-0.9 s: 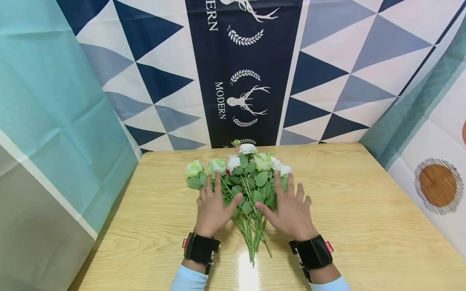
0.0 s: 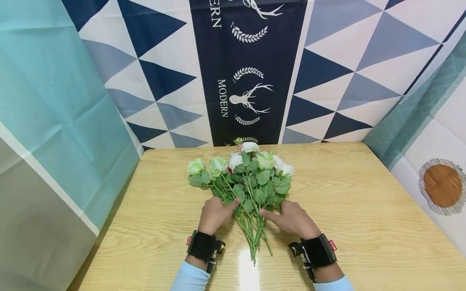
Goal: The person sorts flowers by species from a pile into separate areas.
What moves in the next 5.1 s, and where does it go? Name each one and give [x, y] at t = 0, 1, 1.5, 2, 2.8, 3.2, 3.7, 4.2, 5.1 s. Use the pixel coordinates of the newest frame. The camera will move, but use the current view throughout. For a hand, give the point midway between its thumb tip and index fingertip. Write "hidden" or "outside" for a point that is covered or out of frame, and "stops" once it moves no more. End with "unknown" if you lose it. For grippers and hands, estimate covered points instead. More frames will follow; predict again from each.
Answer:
bunch of artificial flowers: [245, 183] [244, 182] [241, 180] [233, 178] [214, 177] [205, 175] [200, 174] [193, 173] [188, 173]
pale green rose: [262, 175] [257, 176] [255, 176] [246, 175] [226, 174] [216, 173] [210, 173] [202, 171] [199, 170]
white rose: [281, 181] [275, 180] [271, 180] [262, 178] [242, 177] [233, 175] [228, 174] [221, 173] [218, 173]
white peony sprig with bud: [277, 166] [271, 164] [267, 164] [258, 162] [237, 160] [228, 158] [223, 157] [216, 156] [214, 156]
left hand: [240, 207] [247, 202] [248, 204] [244, 204] [229, 208] [221, 206] [212, 204] [204, 201] [196, 201]
right hand: [275, 210] [265, 208] [261, 207] [252, 205] [228, 206] [221, 205] [225, 198] [229, 197] [236, 193]

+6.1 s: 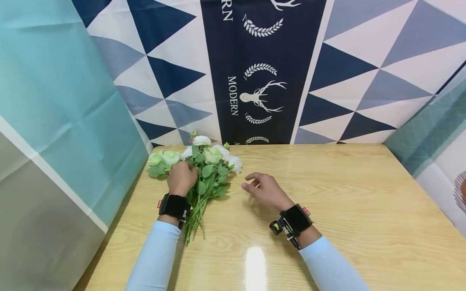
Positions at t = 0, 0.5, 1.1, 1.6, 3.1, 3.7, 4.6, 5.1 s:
pale green rose: [208, 171] [208, 171] [208, 171] [208, 171] [211, 173] [203, 161] [249, 140] [264, 150]
left hand: [203, 173] [205, 173] [202, 171] [204, 166] [207, 199] [205, 188] [256, 166] [272, 178]
right hand: [250, 183] [256, 175] stops

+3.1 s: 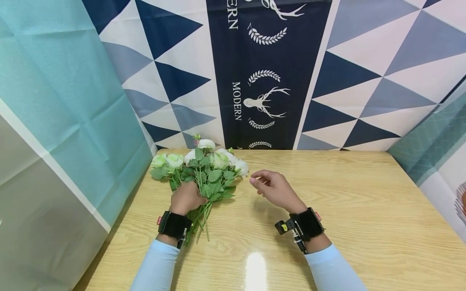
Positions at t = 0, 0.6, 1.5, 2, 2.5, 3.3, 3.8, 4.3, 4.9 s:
pale green rose: [214, 175] [206, 164] [251, 145] [266, 155] [268, 157] [267, 161] [262, 154] [250, 147] [256, 142]
left hand: [210, 202] [207, 190] [258, 170] [274, 183] [274, 185] [266, 179] [273, 180] [268, 172] [267, 171]

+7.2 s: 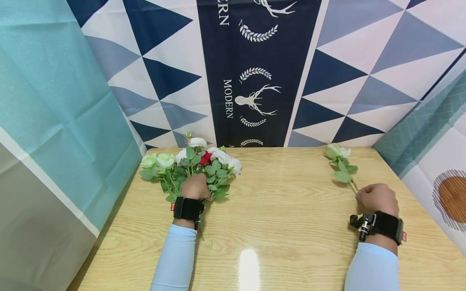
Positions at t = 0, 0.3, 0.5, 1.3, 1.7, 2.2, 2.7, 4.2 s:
pale green rose: [346, 171] [358, 173] stops
white rose: [225, 176] [225, 176] [225, 176] [224, 177] [221, 178] [222, 167] [231, 155] [261, 163]
left hand: [217, 196] [216, 196] [216, 195] [213, 195] [212, 192] [217, 184] [233, 174] [260, 188]
right hand: [368, 196] [377, 197] [379, 198] [380, 198] [386, 188] [392, 176] [364, 155] [266, 172]

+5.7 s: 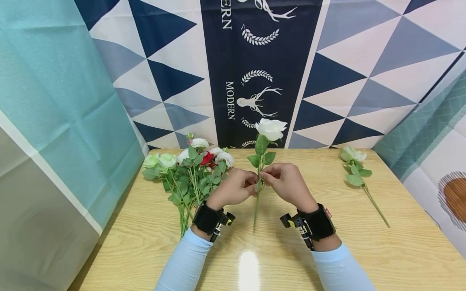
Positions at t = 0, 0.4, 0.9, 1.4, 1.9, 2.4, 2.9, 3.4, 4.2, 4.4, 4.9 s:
white rose: [263, 157] [270, 157] [290, 158] [296, 162] [292, 170] [292, 173] [293, 177] [300, 182] stops
white peony sprig with bud: [221, 165] [221, 165] [221, 165] [221, 165] [221, 165] [221, 165] [226, 166] [224, 165] [237, 153] [245, 148] [255, 143]
left hand: [266, 187] [265, 184] [241, 176] [216, 182] [221, 193] [217, 195] [217, 195] [218, 192] [230, 180] [236, 180] [258, 182]
right hand: [268, 175] [278, 173] [298, 170] [307, 175] [305, 181] [309, 182] [312, 183] [312, 178] [292, 163] [275, 164] [264, 164]

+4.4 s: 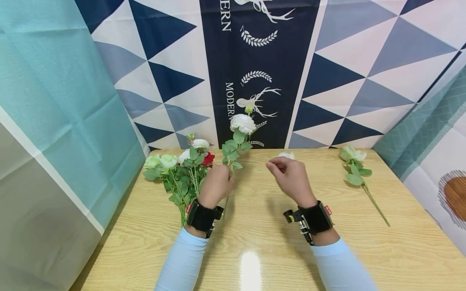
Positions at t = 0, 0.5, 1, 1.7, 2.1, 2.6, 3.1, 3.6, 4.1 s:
white peony sprig with bud: [238, 142] [253, 139] [271, 142] [274, 138] [275, 138] [275, 134] [290, 135] [300, 149] [300, 160]
left hand: [236, 179] [258, 182] [267, 184] [266, 177] [265, 175] [273, 175] [269, 171] [251, 164] [238, 163]
right hand: [274, 164] [263, 164] [269, 166] [269, 164] [270, 166] [276, 161] [296, 155] [312, 164] [316, 177]

